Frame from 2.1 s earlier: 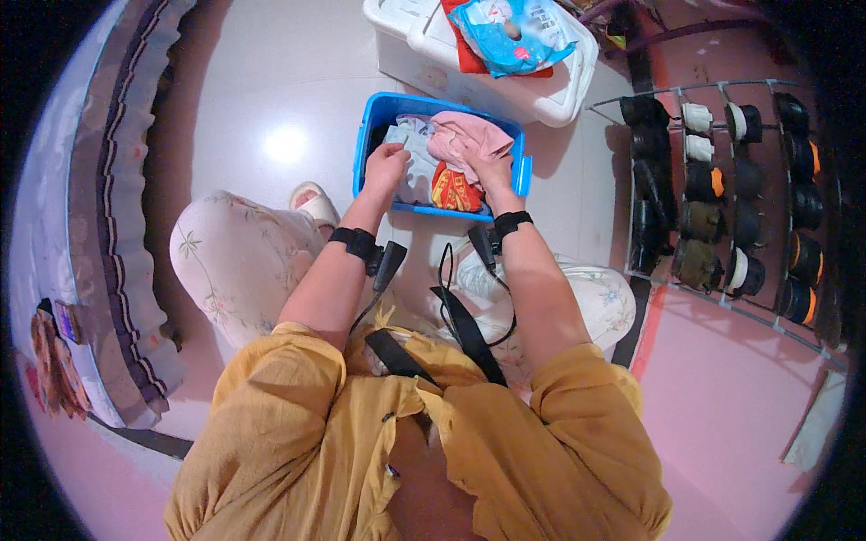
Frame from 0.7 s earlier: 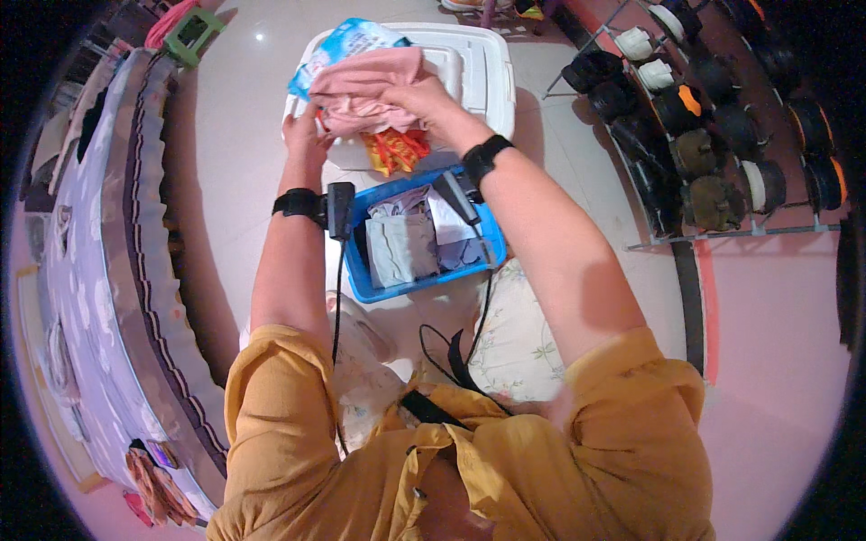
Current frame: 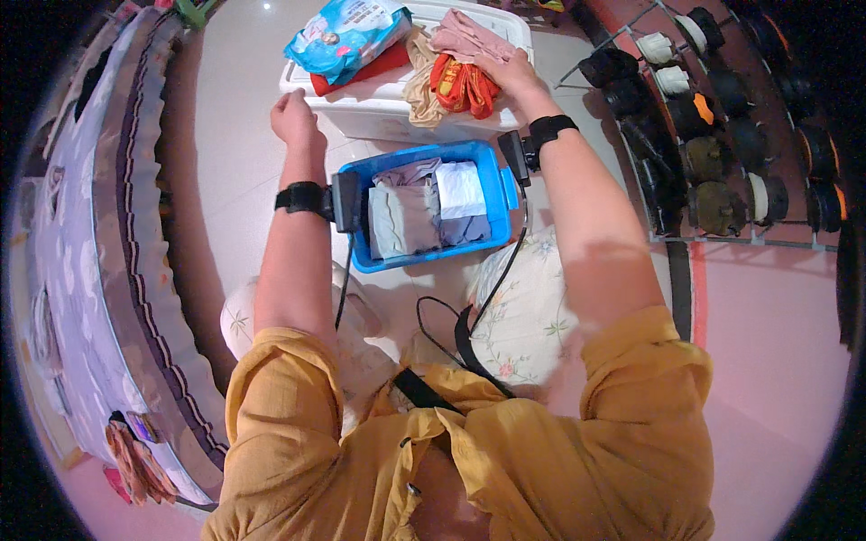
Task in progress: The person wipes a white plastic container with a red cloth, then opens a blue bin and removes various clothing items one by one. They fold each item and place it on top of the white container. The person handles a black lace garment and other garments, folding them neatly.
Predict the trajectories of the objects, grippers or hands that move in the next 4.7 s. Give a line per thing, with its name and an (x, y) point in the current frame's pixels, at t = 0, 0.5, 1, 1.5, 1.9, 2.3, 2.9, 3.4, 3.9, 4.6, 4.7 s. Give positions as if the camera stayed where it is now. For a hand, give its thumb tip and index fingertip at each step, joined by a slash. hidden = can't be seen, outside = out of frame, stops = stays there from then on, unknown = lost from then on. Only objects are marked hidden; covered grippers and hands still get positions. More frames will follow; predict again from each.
bundle of pink, red and beige clothes: (457, 68) (427, 120) stops
light grey and lilac garments: (405, 216) (405, 216) (411, 212) (413, 225) (402, 228) (399, 149) (437, 79) (403, 107) stops
left hand: (303, 86)/(295, 92) (388, 183)/(381, 184) (420, 218)/(408, 212) (423, 235)/(424, 226) (381, 176)/(406, 182) (371, 71)/(417, 58) (369, 77)/(367, 73) (361, 204)/(352, 197) (377, 227)/(361, 221) stops
right hand: (474, 58)/(514, 52) (444, 179)/(448, 165) (438, 202)/(431, 172) (438, 232)/(416, 207) (434, 201)/(424, 185) (457, 82)/(448, 50) (431, 64)/(431, 40) (410, 182)/(416, 175) (409, 205)/(386, 194) (415, 208)/(400, 196) (403, 216)/(386, 198)

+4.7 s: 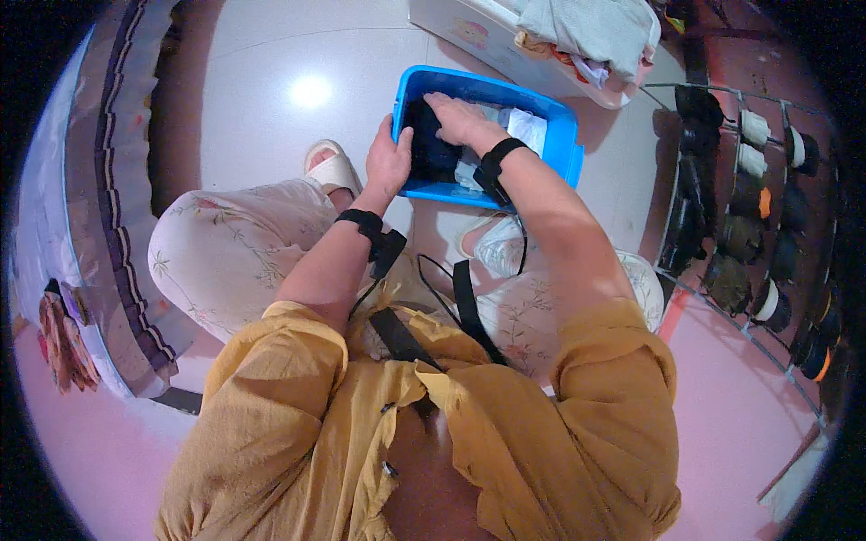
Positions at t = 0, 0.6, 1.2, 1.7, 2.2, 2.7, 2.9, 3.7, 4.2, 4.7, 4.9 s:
folded navy garment: (432, 141) (480, 147) (580, 143) (627, 115) (572, 62) outside (574, 1) outside stops
folded black garment: hidden (434, 147) (471, 129) (461, 93) (476, 25) outside hidden hidden hidden hidden hidden
beige and bright pink underwear: hidden hidden hidden (438, 182) (438, 182) (438, 182) (438, 182) (432, 141) (437, 154) (494, 104) (513, 97)
left hand: (408, 128)/(392, 114) (406, 117)/(383, 104) (429, 91)/(485, 94) (427, 80)/(464, 70) (449, 57)/(493, 60) (409, 103)/(414, 106) (391, 98)/(392, 95) (406, 119)/(397, 111) (408, 117)/(397, 109) (396, 76)/(398, 68) (420, 47)/(448, 27)
right hand: (439, 127)/(428, 101) (494, 144)/(487, 122) (612, 129)/(587, 86) (669, 105)/(650, 81) (616, 54)/(600, 18) (612, 6)/outside outside (441, 131)/(435, 105) (451, 166)/(450, 152) (535, 106)/(528, 74) (561, 70)/(545, 37)

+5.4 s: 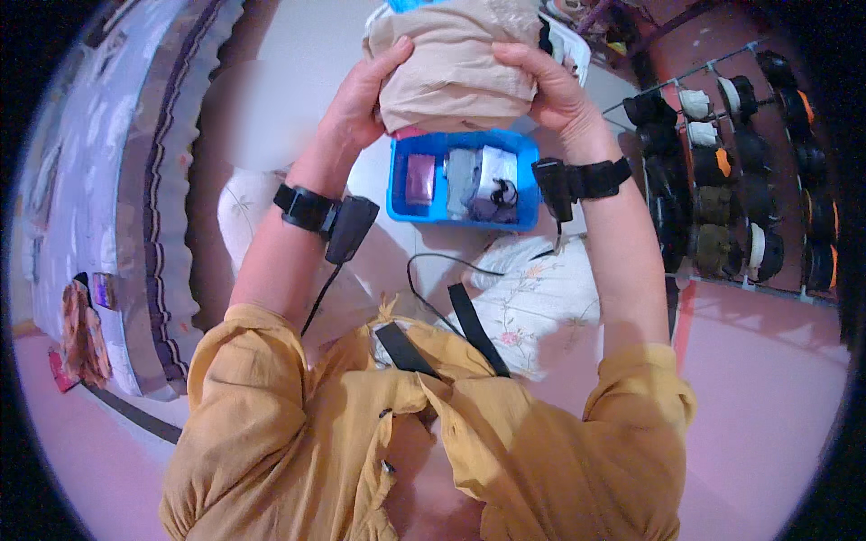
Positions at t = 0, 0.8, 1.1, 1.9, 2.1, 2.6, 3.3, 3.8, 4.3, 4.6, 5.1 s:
beige and bright pink underwear: (457, 68) (494, 93) (451, 80) (447, 47) (439, 57) (449, 79) (430, 146) (439, 162) (423, 183) stops
left hand: (404, 42)/(431, 46) (443, 47)/(443, 41) (441, 63)/(460, 71) (430, 59)/(455, 66) (416, 57)/(442, 62) (418, 55)/(442, 63) (421, 123)/(429, 122) (427, 148)/(410, 153) (402, 129)/(392, 123) (425, 150)/(414, 141) (416, 136)/(407, 132)
right hand: (497, 48)/(471, 34) (512, 61)/(483, 54) (524, 43)/(486, 57) (442, 92)/(454, 55) (446, 94)/(444, 73) (488, 74)/(499, 64) (460, 121)/(460, 127) (446, 140)/(447, 138) (461, 164)/(466, 166) (501, 177)/(514, 169) (432, 189)/(422, 161)

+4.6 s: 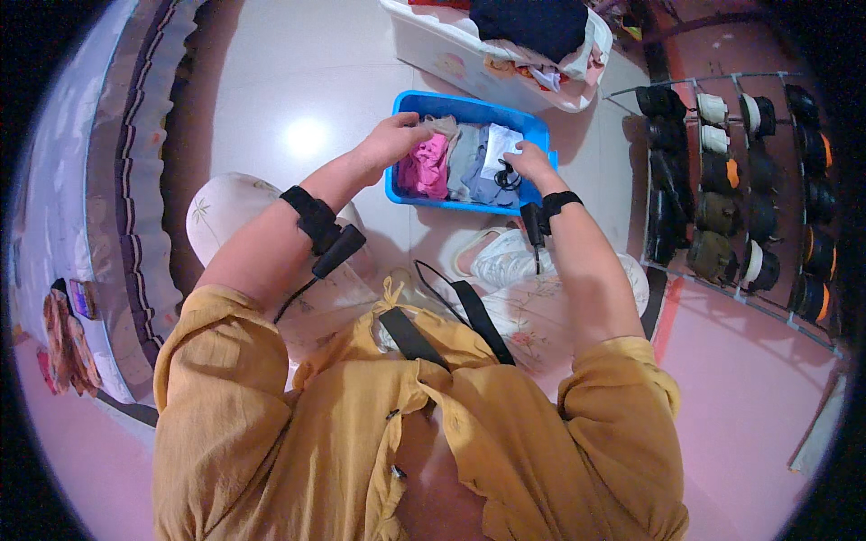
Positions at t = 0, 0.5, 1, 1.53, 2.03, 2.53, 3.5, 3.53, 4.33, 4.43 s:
black pendant on a cord: (507, 177) (507, 177) (507, 177) (502, 169) (486, 156) (453, 128) (462, 94) (460, 94) (462, 62) (456, 53)
left hand: (434, 129)/(418, 114) (426, 114)/(412, 106) (431, 116)/(419, 110) (455, 116)/(443, 104) (470, 127)/(464, 111) (457, 105)/(456, 109) (447, 98)/(455, 88) (445, 98)/(453, 88) (437, 71)/(447, 64) (433, 66)/(441, 64)
right hand: (504, 154)/(518, 145) (430, 162)/(419, 132) (421, 168)/(418, 144) (500, 178)/(507, 161) (501, 137)/(499, 144) (504, 120)/(505, 127) (514, 118)/(510, 118) (517, 122)/(517, 117) (502, 103)/(485, 116) (499, 106)/(485, 118)

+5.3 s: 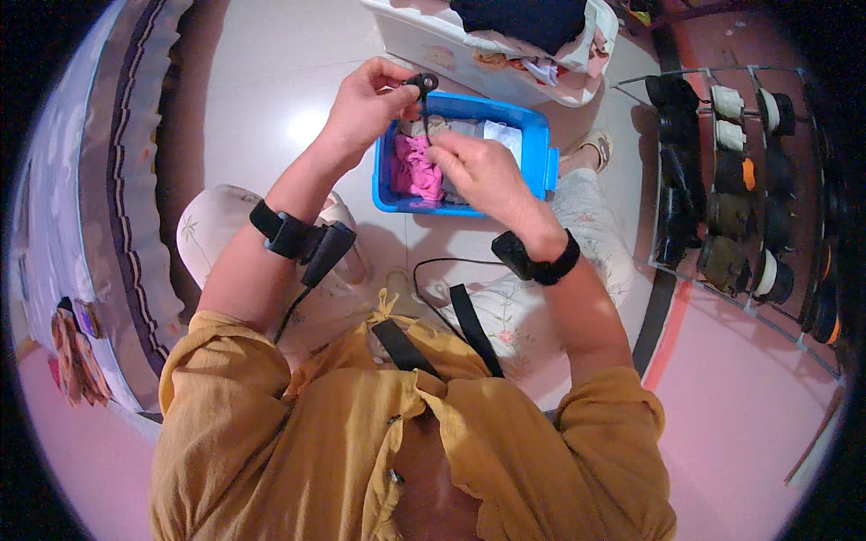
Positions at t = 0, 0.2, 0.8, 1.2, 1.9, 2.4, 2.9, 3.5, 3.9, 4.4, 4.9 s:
black pendant on a cord: (425, 84) (442, 129) (453, 110) (424, 89) (452, 107) (467, 98) (437, 83) (429, 83) (420, 68) (421, 68) (424, 58)
left hand: (416, 90)/(415, 81) (434, 126)/(438, 113) (438, 117)/(440, 105) (415, 99)/(414, 84) (444, 107)/(464, 92) (454, 108)/(468, 85) (432, 87)/(452, 66) (437, 97)/(439, 80) (435, 77)/(448, 69) (430, 83)/(448, 70) (433, 66)/(449, 53)
right hand: (442, 143)/(446, 148) (462, 108)/(459, 113) (463, 102)/(459, 105) (446, 134)/(445, 127) (474, 103)/(469, 103) (483, 101)/(481, 93) (455, 92)/(454, 84) (447, 95)/(445, 88) (438, 81)/(437, 74) (432, 80)/(431, 76) (439, 60)/(438, 50)

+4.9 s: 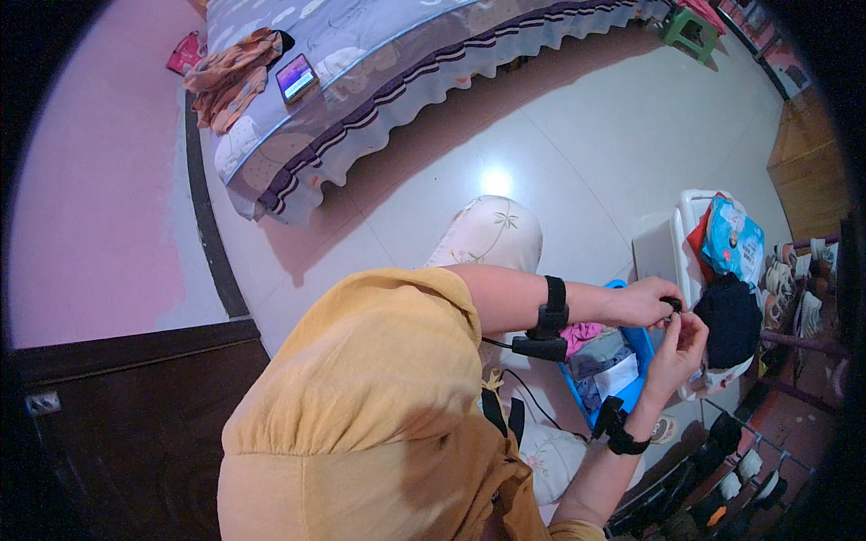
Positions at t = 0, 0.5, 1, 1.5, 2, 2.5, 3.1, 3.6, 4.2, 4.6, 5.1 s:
black pendant on a cord: (671, 304) (673, 300) (671, 316) (674, 302) (667, 305) (672, 312) (675, 318) (680, 321) (678, 318) (665, 320) (599, 323)
left hand: (668, 313)/(680, 315) (674, 309)/(682, 308) (675, 312)/(679, 316) (670, 305)/(678, 303) (660, 313)/(668, 302) (665, 318)/(669, 304) (666, 319)/(684, 315) (669, 323)/(689, 318) (672, 326)/(688, 318) (666, 329)/(673, 329) (595, 327)/(604, 325)
right hand: (677, 318)/(681, 311) (670, 313)/(677, 308) (665, 318)/(669, 317) (668, 318)/(675, 316) (668, 322)/(675, 312) (673, 325)/(685, 312) (671, 333)/(680, 328) (674, 329)/(683, 325) (672, 329)/(680, 329) (659, 334)/(663, 326) (639, 364)/(644, 358)

